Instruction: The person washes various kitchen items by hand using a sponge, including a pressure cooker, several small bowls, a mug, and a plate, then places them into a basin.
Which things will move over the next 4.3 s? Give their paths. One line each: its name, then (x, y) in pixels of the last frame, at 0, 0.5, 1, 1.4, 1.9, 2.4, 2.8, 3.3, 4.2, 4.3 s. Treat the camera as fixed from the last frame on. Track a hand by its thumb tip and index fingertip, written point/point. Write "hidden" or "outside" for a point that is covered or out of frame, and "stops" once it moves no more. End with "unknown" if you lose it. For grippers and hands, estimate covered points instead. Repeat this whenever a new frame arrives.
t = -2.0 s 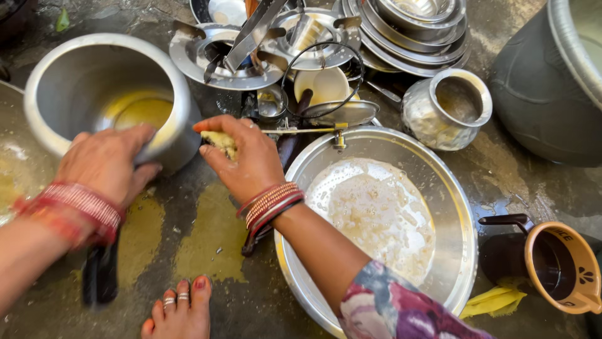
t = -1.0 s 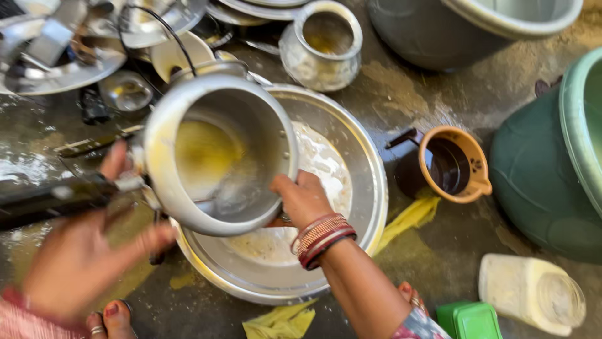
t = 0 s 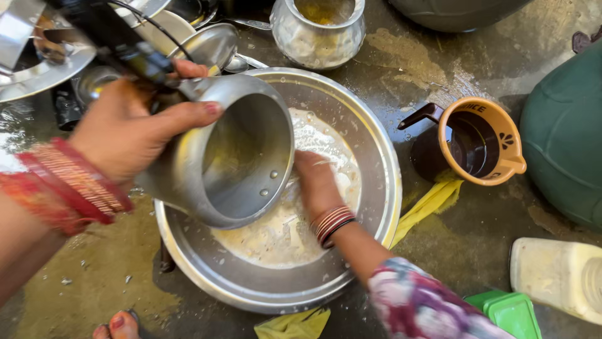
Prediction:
aluminium pressure cooker with black handle: (221, 151) (244, 150) (241, 146) outside outside outside (217, 109) (261, 141) (270, 143) (268, 145)
yellow sponge with steel wool scrubber: hidden hidden hidden (45, 145) outside (233, 100) (272, 111) (322, 127) hidden hidden
left hand: (211, 113)/(202, 77) (290, 123)/(246, 78) (254, 97)/(242, 71) outside outside outside (200, 41)/(192, 9) (278, 99)/(241, 53) (294, 90)/(267, 58) (284, 85)/(264, 58)
right hand: (293, 161)/(284, 154) (211, 191)/(203, 177) (181, 186)/(173, 172) (51, 124)/(40, 109) outside (250, 90)/(238, 68) (250, 194)/(247, 167) (321, 140)/(323, 127) (259, 171)/(257, 165) (241, 164)/(236, 155)

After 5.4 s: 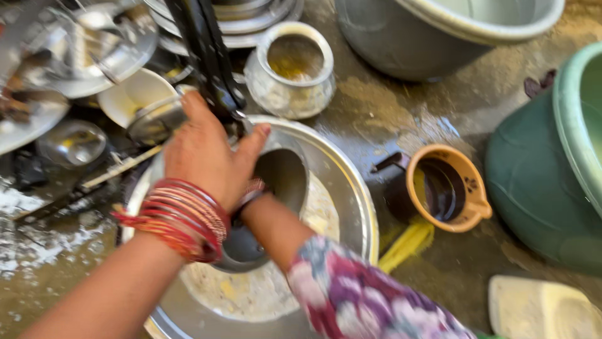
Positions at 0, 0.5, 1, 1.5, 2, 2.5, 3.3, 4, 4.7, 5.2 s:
aluminium pressure cooker with black handle: (249, 193) (252, 206) (252, 198) (252, 198) (251, 199) (245, 195) (249, 196) (252, 201) (253, 198) (259, 193)
left hand: (263, 129)/(197, 105) (257, 135)/(193, 118) (254, 132)/(193, 117) (256, 134)/(198, 116) (258, 126)/(195, 110) (250, 128)/(192, 110) (254, 130)/(196, 113) (262, 135)/(202, 110) (260, 135)/(205, 109) (265, 133)/(211, 106)
right hand: (189, 182)/(181, 169) (212, 192)/(209, 174) (182, 194)/(180, 172) (181, 185)/(175, 158) (183, 149)/(167, 135) (186, 172)/(178, 145) (203, 179)/(195, 156) (184, 161)/(175, 147) (183, 188)/(182, 173) (218, 137)/(198, 130)

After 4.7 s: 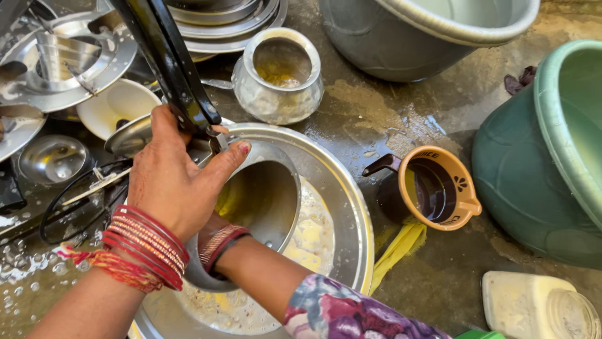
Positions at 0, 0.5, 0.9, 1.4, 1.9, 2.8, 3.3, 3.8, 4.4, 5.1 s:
aluminium pressure cooker with black handle: (240, 212) (246, 207) (241, 210) (243, 218) (248, 224) (251, 232) (250, 222) (249, 223) (250, 226) (251, 229)
yellow sponge with steel wool scrubber: hidden hidden hidden hidden hidden (271, 207) (268, 223) hidden hidden hidden
left hand: (245, 148)/(188, 123) (250, 146)/(194, 120) (249, 148)/(191, 117) (262, 155)/(209, 118) (271, 166)/(222, 125) (281, 174)/(233, 126) (273, 163)/(219, 119) (265, 160)/(221, 114) (269, 169)/(224, 123) (265, 164)/(220, 121)
right hand: (167, 201)/(166, 185) (203, 148)/(182, 140) (217, 211)/(214, 200) (223, 224)/(224, 213) (240, 239)/(244, 203) (256, 251)/(263, 228) (270, 257)/(253, 239) (267, 242)/(256, 228) (239, 265)/(226, 238) (197, 239)/(196, 236)

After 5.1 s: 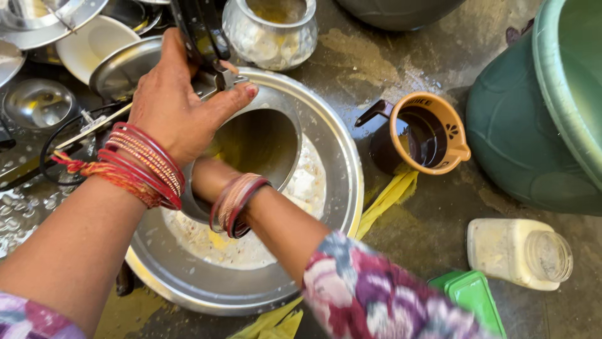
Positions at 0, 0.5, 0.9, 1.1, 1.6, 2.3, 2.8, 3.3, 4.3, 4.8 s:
aluminium pressure cooker with black handle: (240, 158) (237, 157) (238, 154) (240, 157) (243, 152) (238, 154) (236, 155) (236, 157) (249, 149) (243, 144)
left hand: (251, 89)/(204, 44) (254, 93)/(204, 46) (256, 94)/(201, 48) (256, 92)/(204, 47) (256, 92)/(212, 52) (257, 94)/(216, 55) (253, 98)/(216, 61) (255, 97)/(220, 60) (260, 95)/(233, 67) (250, 92)/(224, 69)
right hand: (189, 184)/(188, 183) (190, 185)/(188, 177) (223, 175)/(229, 156) (187, 205)/(186, 186) (196, 191)/(198, 184) (243, 163)/(240, 141) (239, 170)/(236, 157) (228, 184)/(227, 170) (212, 187)/(203, 168) (272, 100)/(254, 88)

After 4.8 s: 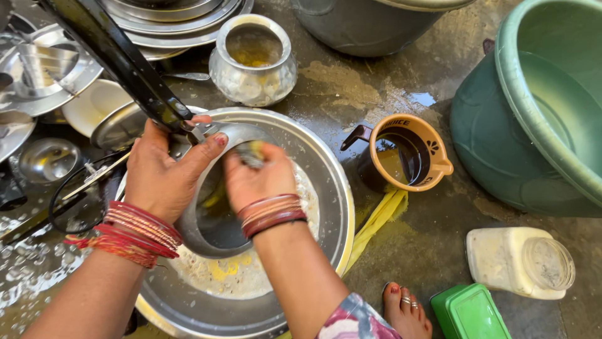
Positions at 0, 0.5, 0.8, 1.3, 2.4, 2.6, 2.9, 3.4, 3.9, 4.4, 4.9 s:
yellow sponge with steel wool scrubber: (249, 154) (234, 174) (222, 183) hidden hidden hidden hidden hidden hidden hidden hidden
left hand: (224, 142)/(201, 124) (230, 141)/(199, 123) (208, 130)/(192, 113) (218, 134)/(199, 116) (203, 134)/(188, 116) (206, 136)/(190, 117) (204, 138)/(187, 117) (203, 139)/(186, 119) (210, 143)/(192, 121) (218, 144)/(201, 122) (226, 150)/(212, 126)
right hand: (253, 141)/(236, 132) (241, 151)/(208, 150) (206, 209)/(218, 203) (202, 191)/(194, 183) (178, 192)/(177, 189) (175, 221)/(175, 217) (191, 199)/(192, 194) (173, 216)/(173, 209) (156, 197)/(150, 192) (177, 186)/(171, 176) (209, 231)/(207, 218)

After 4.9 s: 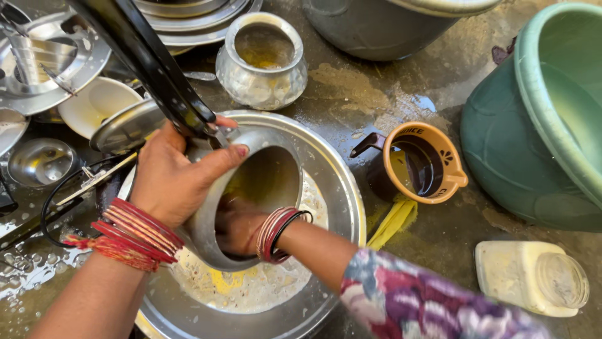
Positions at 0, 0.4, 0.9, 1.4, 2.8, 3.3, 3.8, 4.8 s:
aluminium pressure cooker with black handle: (240, 198) (244, 200) (252, 199) (256, 206) (224, 229) (242, 207) (262, 204) (256, 225)
left hand: (243, 153)/(227, 127) (246, 158)/(232, 129) (259, 166)/(242, 137) (260, 169)/(244, 141) (209, 186)/(242, 140) (192, 185)/(197, 135) (239, 172)/(246, 135) (239, 184)/(219, 158)
right hand: (216, 234)/(213, 220) (193, 242)/(191, 233) (203, 236)/(200, 236) (210, 183)/(195, 190) (177, 308)/(176, 270) (180, 261)/(188, 221) (180, 259)/(203, 225) (216, 264)/(215, 245)

